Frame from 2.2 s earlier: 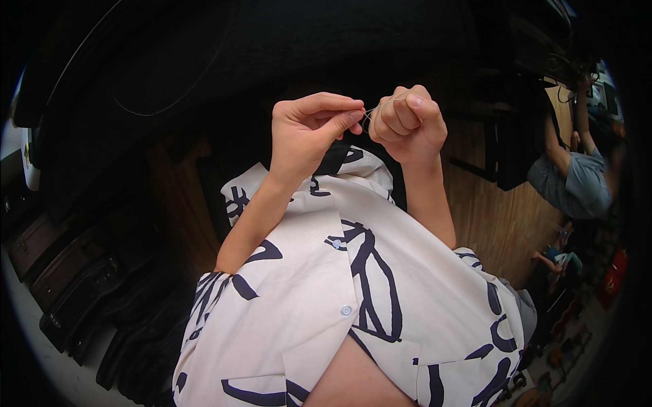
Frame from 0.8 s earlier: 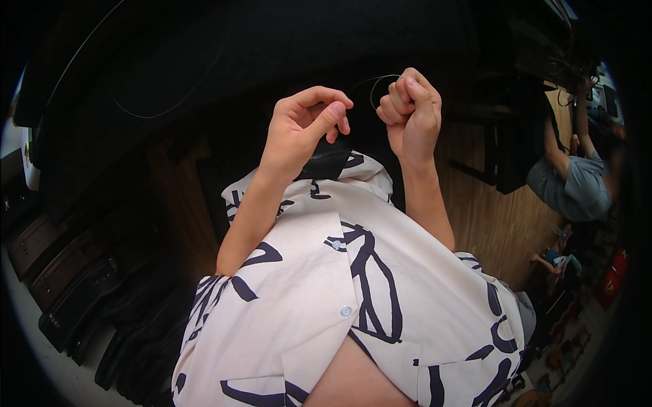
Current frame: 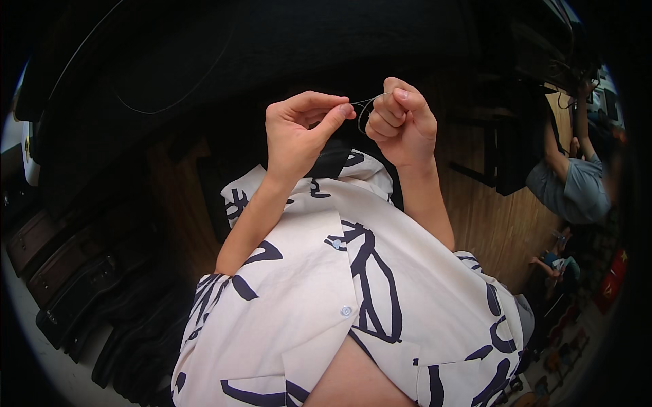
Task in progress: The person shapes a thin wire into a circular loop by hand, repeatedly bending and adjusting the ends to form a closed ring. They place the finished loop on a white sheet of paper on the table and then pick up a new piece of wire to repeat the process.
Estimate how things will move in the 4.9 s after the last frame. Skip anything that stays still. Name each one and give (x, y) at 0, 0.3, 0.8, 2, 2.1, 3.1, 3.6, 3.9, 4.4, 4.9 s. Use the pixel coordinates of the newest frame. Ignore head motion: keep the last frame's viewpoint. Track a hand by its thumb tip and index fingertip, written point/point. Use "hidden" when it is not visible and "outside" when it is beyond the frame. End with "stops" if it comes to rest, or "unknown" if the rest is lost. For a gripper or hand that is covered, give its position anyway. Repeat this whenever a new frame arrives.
thin metal wire: (369, 108) (374, 105) (370, 105) (375, 96) (375, 96) (370, 95) (362, 96) (362, 98) (368, 92) (370, 88)
left hand: (350, 109)/(350, 100) (356, 117)/(360, 112) (359, 115)/(362, 105) (354, 113)/(355, 103) (352, 111)/(353, 102) (355, 104)/(364, 93) (359, 112)/(354, 88) (361, 121)/(358, 97) (354, 109)/(354, 98) (353, 108)/(355, 98)
right hand: (401, 90)/(407, 115) (404, 88)/(411, 112) (397, 91)/(403, 116) (398, 75)/(390, 95) (397, 76)/(390, 95) (381, 79)/(374, 94) (376, 83)/(379, 86) (377, 82)/(378, 82) (382, 77)/(382, 79) (387, 76)/(381, 93)

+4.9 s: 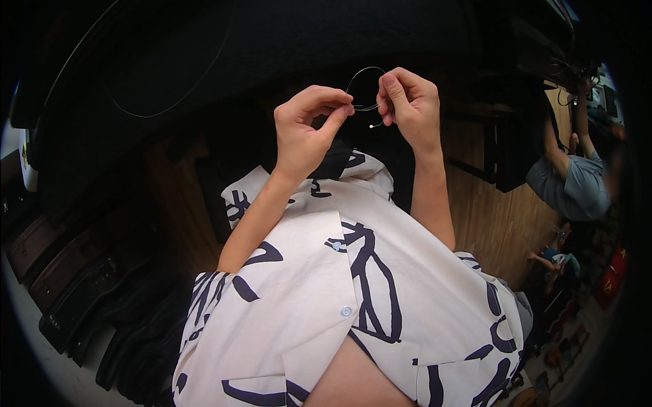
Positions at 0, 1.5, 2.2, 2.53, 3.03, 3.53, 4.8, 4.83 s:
thin metal wire: (367, 89) (364, 80) (361, 85) (363, 82) (361, 94) (350, 96) (353, 91) (355, 92)
right hand: (384, 76)/(378, 93) (376, 81)/(373, 97) (369, 84)/(375, 99) (371, 83)/(377, 99) (373, 80)/(378, 95) (363, 80)/(358, 87) (369, 92)/(360, 88) (371, 93)/(361, 88)

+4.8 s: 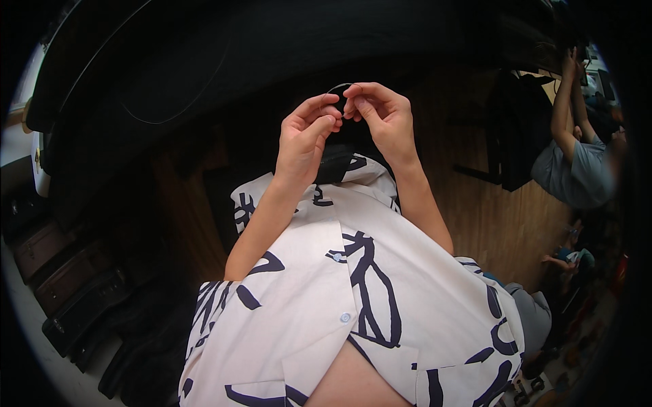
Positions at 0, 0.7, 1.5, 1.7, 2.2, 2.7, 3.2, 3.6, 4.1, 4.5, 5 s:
thin metal wire: (340, 99) (338, 44) outside outside outside outside hidden hidden hidden hidden hidden
thin metal wire: (189, 106) (189, 106) (189, 106) (189, 106) (189, 106) (160, 85) (94, 98) (73, 101) (74, 176) (64, 143) (208, 57)
left hand: (332, 117)/(335, 98) (343, 66)/(345, 43) (335, 16)/(339, 6) (328, 18)/(333, 10) (336, 44)/(339, 36) (206, 86)/(199, 81) (198, 99)/(196, 101) (135, 113)/(135, 116) (257, 272)/(270, 274) (156, 173)/(205, 170) (254, 69)/(258, 61)
right hand: (354, 98)/(344, 94) (361, 36)/(357, 31) outside outside (248, 123)/(247, 119) (234, 8)/(225, 10) unknown

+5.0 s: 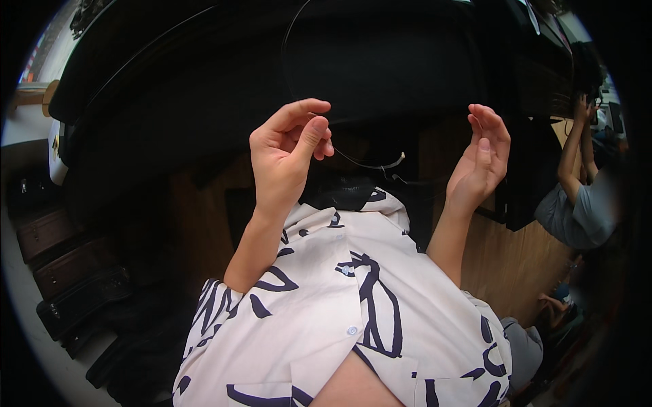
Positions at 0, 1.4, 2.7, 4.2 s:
thin metal wire: (304, 112) (346, 165) (370, 170) (360, 154)
left hand: (324, 118)/(325, 109) (391, 124)/(412, 113) (361, 152)/(357, 140) (349, 171)/(350, 166)
right hand: (482, 133)/(481, 109) (369, 228)/(380, 243) (380, 200)/(377, 223) (351, 139)/(341, 137)

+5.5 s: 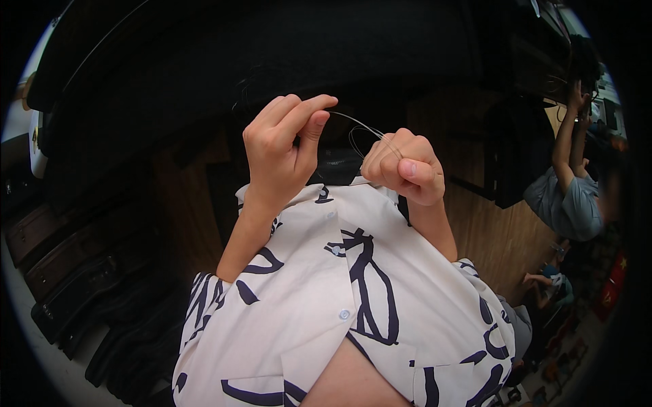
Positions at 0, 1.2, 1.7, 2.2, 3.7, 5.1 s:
thin metal wire: (363, 130) (367, 134) (352, 148) (352, 146) (344, 121) (351, 126)
left hand: (331, 112)/(331, 102) (341, 138)/(332, 132) (337, 125)/(342, 124) (337, 131)/(344, 138) (325, 123)/(322, 116) (337, 143)/(351, 139)
right hand: (402, 167)/(408, 190) (367, 156)/(391, 174) (388, 152)/(404, 173) (383, 137)/(406, 159) (372, 107)/(386, 142) (375, 105)/(389, 132)

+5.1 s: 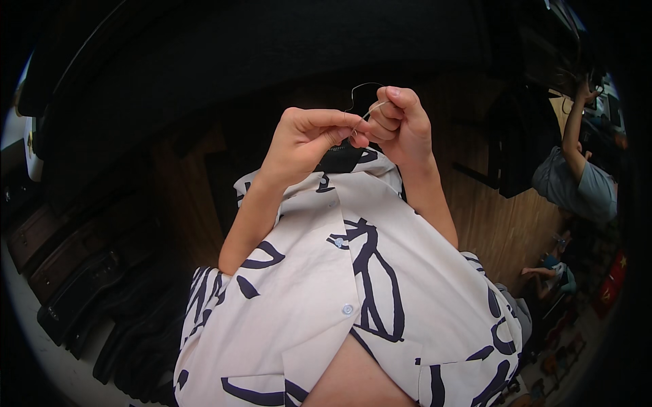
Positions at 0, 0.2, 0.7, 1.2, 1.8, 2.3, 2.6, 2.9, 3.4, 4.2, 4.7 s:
left hand: (352, 128)/(367, 124) (343, 114)/(358, 96) (351, 115)/(354, 91) (351, 113)/(354, 108) (360, 118)/(362, 106) (354, 111)/(354, 105) (365, 119)/(357, 104) (357, 111)/(353, 104) (353, 112)/(354, 98) (347, 110)/(351, 100) (362, 118)/(361, 103)
right hand: (392, 88)/(406, 118) (394, 87)/(407, 118) (387, 95)/(392, 126) (391, 91)/(382, 104) (378, 91)/(365, 88) (362, 102)/(363, 103) (370, 93)/(367, 108) (357, 101)/(356, 100) (380, 85)/(379, 83) (373, 91)/(369, 90) (366, 93)/(363, 91)

